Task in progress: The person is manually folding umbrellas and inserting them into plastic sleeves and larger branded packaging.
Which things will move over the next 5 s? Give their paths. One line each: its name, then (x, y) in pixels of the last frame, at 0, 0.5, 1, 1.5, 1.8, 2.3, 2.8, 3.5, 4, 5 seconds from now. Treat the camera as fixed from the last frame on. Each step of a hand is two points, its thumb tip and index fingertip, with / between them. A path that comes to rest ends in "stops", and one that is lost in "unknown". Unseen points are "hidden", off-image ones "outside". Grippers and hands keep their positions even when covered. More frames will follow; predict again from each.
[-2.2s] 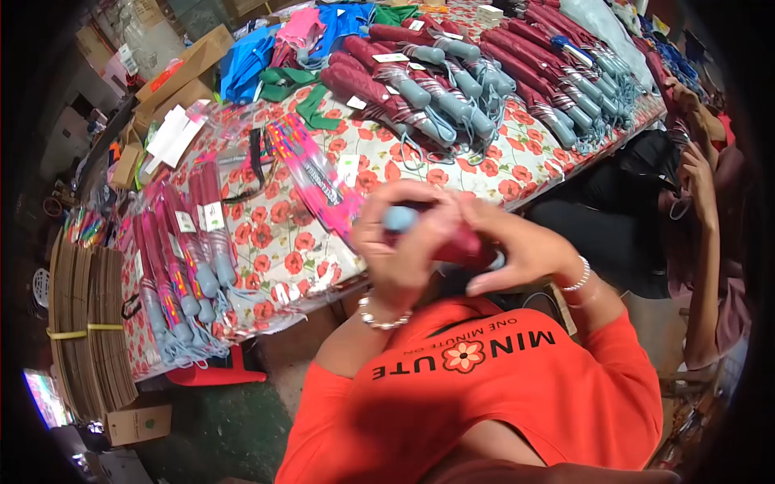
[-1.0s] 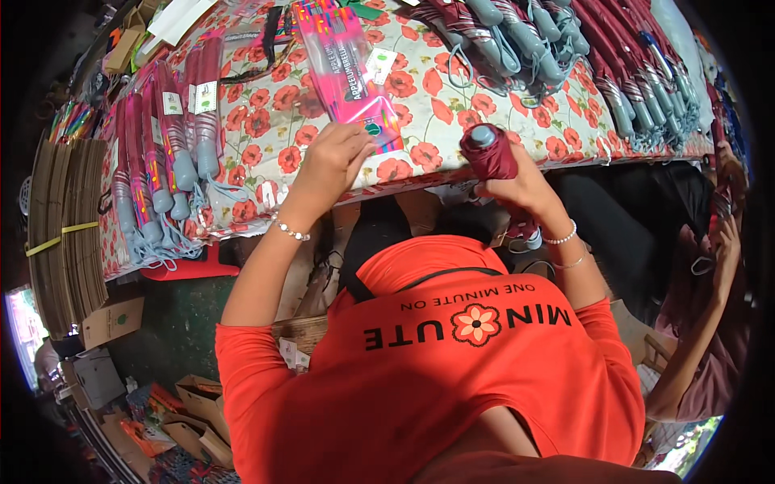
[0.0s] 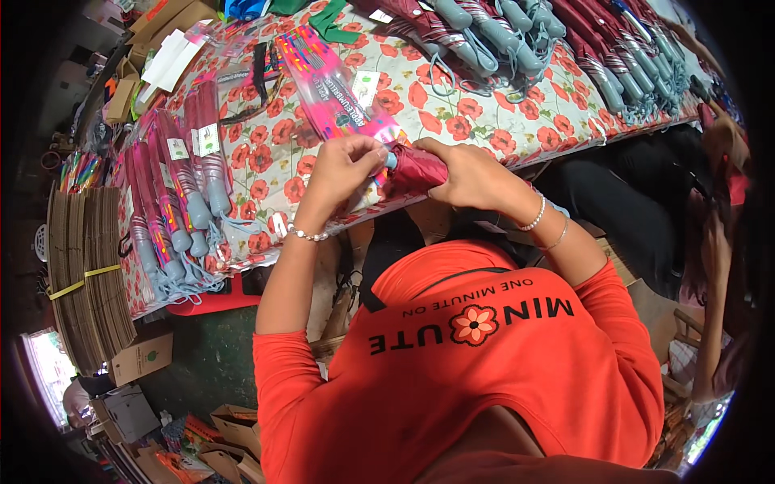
maroon folded umbrella with grey-blue handle: (454, 175) (474, 184) (474, 176) (476, 181) (470, 176) (461, 166) (446, 172) (363, 163) (314, 161) (329, 161)
clear plastic sleeve with pink print: (339, 97) (336, 102) (339, 98) (351, 83) (350, 78) (334, 73) (338, 67) (215, 140) (196, 130) (237, 143)
left hand: (380, 154)/(382, 155) (384, 161)/(388, 154) (391, 147)/(391, 141) (399, 134)/(399, 132) (395, 135)/(390, 133) (383, 120)/(371, 114) (396, 146)/(388, 102) (254, 127)/(263, 117) (235, 135)/(235, 97) (292, 141)/(289, 108)
right hand: (441, 191)/(416, 149) (444, 192)/(420, 154) (445, 176)/(448, 152) (442, 180)/(446, 153) (440, 176)/(443, 153) (429, 164)/(431, 134) (411, 176)/(410, 151) (436, 194)/(413, 129) (441, 215)/(410, 181) (363, 180)/(368, 142)

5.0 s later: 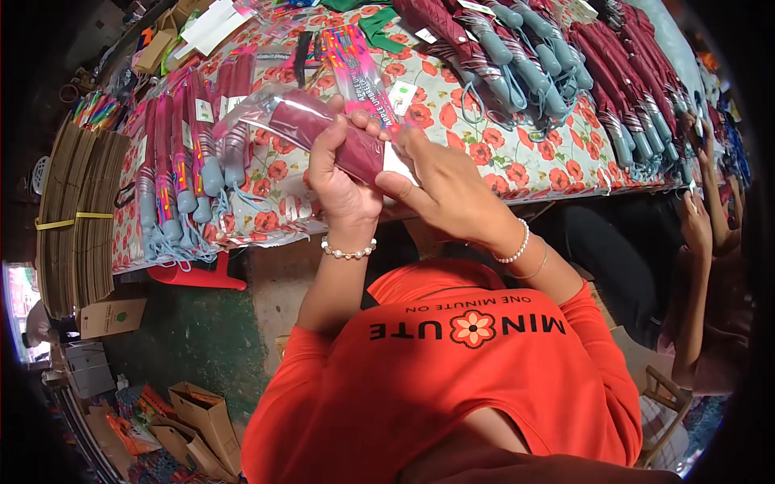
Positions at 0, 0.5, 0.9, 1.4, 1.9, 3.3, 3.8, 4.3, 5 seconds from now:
maroon folded umbrella with grey-blue handle: (363, 155) (372, 167) (374, 174) (376, 165) (332, 138) (350, 164) (351, 170) (348, 138) (352, 89)
clear plastic sleeve with pink print: (279, 115) (271, 122) (272, 122) (285, 116) (239, 90) (224, 118) (229, 121) (273, 93) (331, 67)
left hand: (335, 127)/(338, 96) (317, 130)/(319, 99) (313, 137)/(319, 100) (346, 141)/(353, 104) (322, 116)/(326, 91) (234, 100)/(241, 89) (249, 104)/(267, 101) (349, 121)/(358, 112) (427, 182)/(434, 137)
right hand: (391, 180)/(401, 147) (438, 152)/(425, 137) (413, 182)/(396, 166) (405, 192)/(403, 164) (429, 228)/(427, 165) (407, 198)/(393, 161) (389, 191)/(369, 164) (385, 166)/(382, 134) (435, 206)/(416, 196)

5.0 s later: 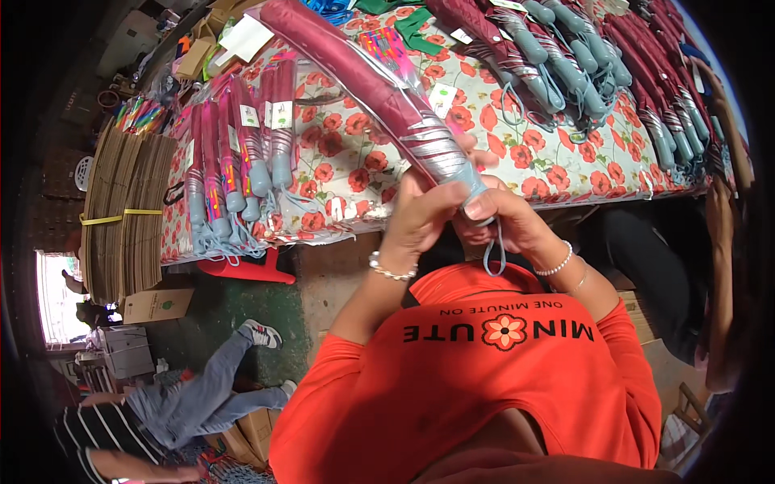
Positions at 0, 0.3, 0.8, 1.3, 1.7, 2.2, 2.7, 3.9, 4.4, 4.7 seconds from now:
maroon folded umbrella with grey-blue handle: (385, 99) (374, 137) (376, 137) (300, 99) (228, 140) (247, 129) stops
clear plastic sleeve with pink print: (363, 79) (339, 126) (359, 134) (289, 96) (225, 138) (246, 124) stops
maroon folded umbrella with grey-blue handle: (487, 54) (487, 54) (487, 54) (487, 54) (487, 54) (487, 54) (481, 47) (476, 73) (534, 239) (530, 191)
left hand: (462, 188)/(470, 143) (275, 109)/(296, 91) (350, 118)/(377, 109) (373, 103)/(361, 100) (258, 151)/(234, 139) (272, 153)/(251, 138) (303, 170)/(295, 142) (430, 138)/(407, 101) (528, 201)/(538, 167) (528, 136)/(532, 118)
right hand: (471, 211)/(454, 201) (484, 213)/(472, 181) (473, 179)/(464, 127) (399, 118)/(390, 105) (350, 155)/(337, 142) (300, 150)/(289, 146) (482, 70)/(481, 41) (461, 76)/(442, 46) (520, 290)/(497, 252) (520, 209)/(519, 190)

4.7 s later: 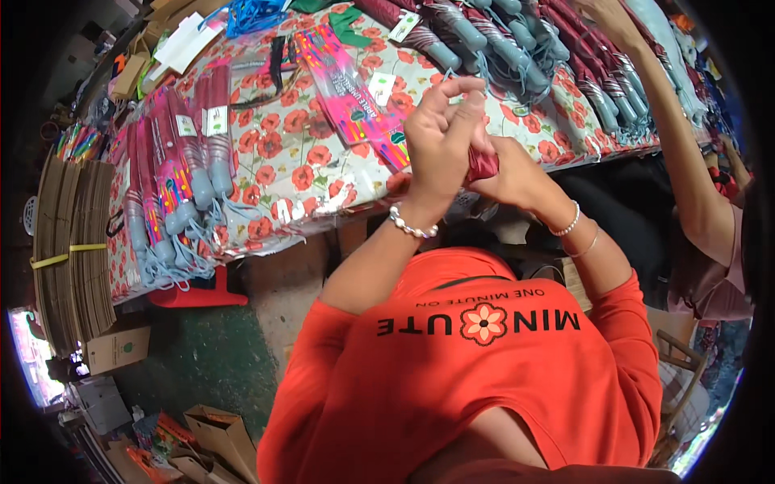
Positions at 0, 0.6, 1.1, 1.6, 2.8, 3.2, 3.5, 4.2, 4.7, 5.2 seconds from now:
maroon folded umbrella with grey-blue handle: (484, 163) (477, 197) (475, 202) (464, 185) (465, 195) (467, 193) (460, 185) (399, 159) (371, 170) (393, 202)
clear plastic sleeve with pink print: (366, 111) (370, 104) (374, 105) (371, 101) (395, 102) (393, 113) (393, 124) (264, 128) (236, 126) (287, 131)
left hand: (481, 106)/(483, 90) (405, 173)/(403, 162) (398, 164)/(394, 166) (397, 166)/(402, 159) (412, 147)/(400, 126) (419, 166)/(423, 130) (439, 153)/(422, 114) (283, 121)/(289, 109) (282, 126)/(292, 111) (324, 146)/(345, 137)
right hand: (475, 184)/(472, 166) (467, 215)/(453, 182) (447, 210)/(425, 168) (448, 193)/(444, 163) (446, 193)/(446, 166) (446, 205)/(441, 197) (424, 188)/(431, 176) (472, 188)/(463, 111) (448, 199)/(421, 163) (407, 165)/(375, 143)

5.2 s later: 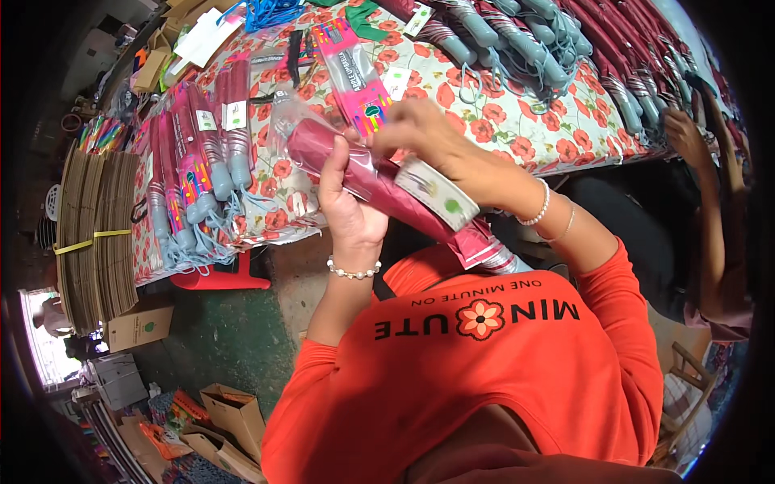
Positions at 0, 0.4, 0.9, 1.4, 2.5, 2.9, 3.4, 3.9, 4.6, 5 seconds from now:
maroon folded umbrella with grey-blue handle: (400, 200) (398, 204) (386, 202) (380, 206) (368, 187) (308, 155) (304, 158) (304, 135) (339, 146) (345, 132)
clear plastic sleeve with pink print: (297, 127) (292, 142) (289, 150) (285, 151) (279, 143) (238, 127) (252, 140) (280, 127) (312, 137) (327, 125)
left hand: (331, 143)/(352, 134) (319, 153)/(338, 145) (323, 161)/(342, 154) (322, 169)/(332, 156) (365, 168)/(371, 152) (343, 154)/(342, 126) (262, 158)/(271, 101) (338, 124)/(333, 107) (288, 115)/(305, 110) (403, 153)/(396, 123)
right hand: (413, 163)/(378, 142) (455, 179)/(436, 154) (427, 215)/(414, 198) (421, 217)/(406, 202) (400, 221)/(395, 172) (443, 238)/(413, 220) (446, 243)/(412, 223) (425, 211)/(422, 172) (441, 210)/(425, 164) (443, 199)/(430, 136)

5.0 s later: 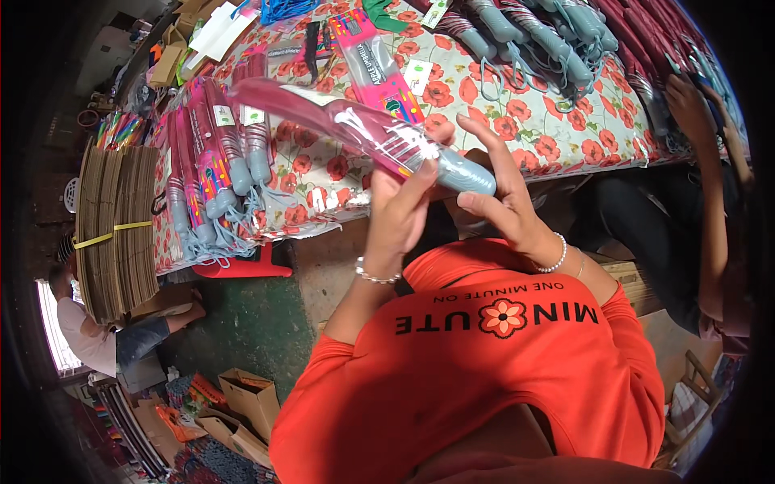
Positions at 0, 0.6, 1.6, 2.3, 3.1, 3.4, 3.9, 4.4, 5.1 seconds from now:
maroon folded umbrella with grey-blue handle: (363, 131) (340, 139) (376, 111) (374, 114) (380, 114) (375, 121) (391, 123) (374, 114) (362, 133)
clear plastic sleeve with pink print: (345, 123) (322, 134) (371, 104) (369, 108) (376, 109) (371, 117) (385, 118) (362, 111) (349, 129)
left hand: (423, 154)/(417, 121) (313, 116)/(324, 84) (390, 159)/(382, 149) (396, 165)/(396, 156) (390, 169)/(390, 169) (429, 199)/(433, 208) (373, 108)/(390, 102) (367, 116)/(356, 95) (248, 113)/(271, 87)
right hand: (464, 201)/(452, 135) (457, 203)/(446, 134) (426, 164)/(417, 129) (430, 177)/(419, 136) (437, 181)/(428, 135) (435, 193)/(425, 154) (455, 195)/(444, 156) (527, 159)/(486, 116) (482, 208)/(463, 127)

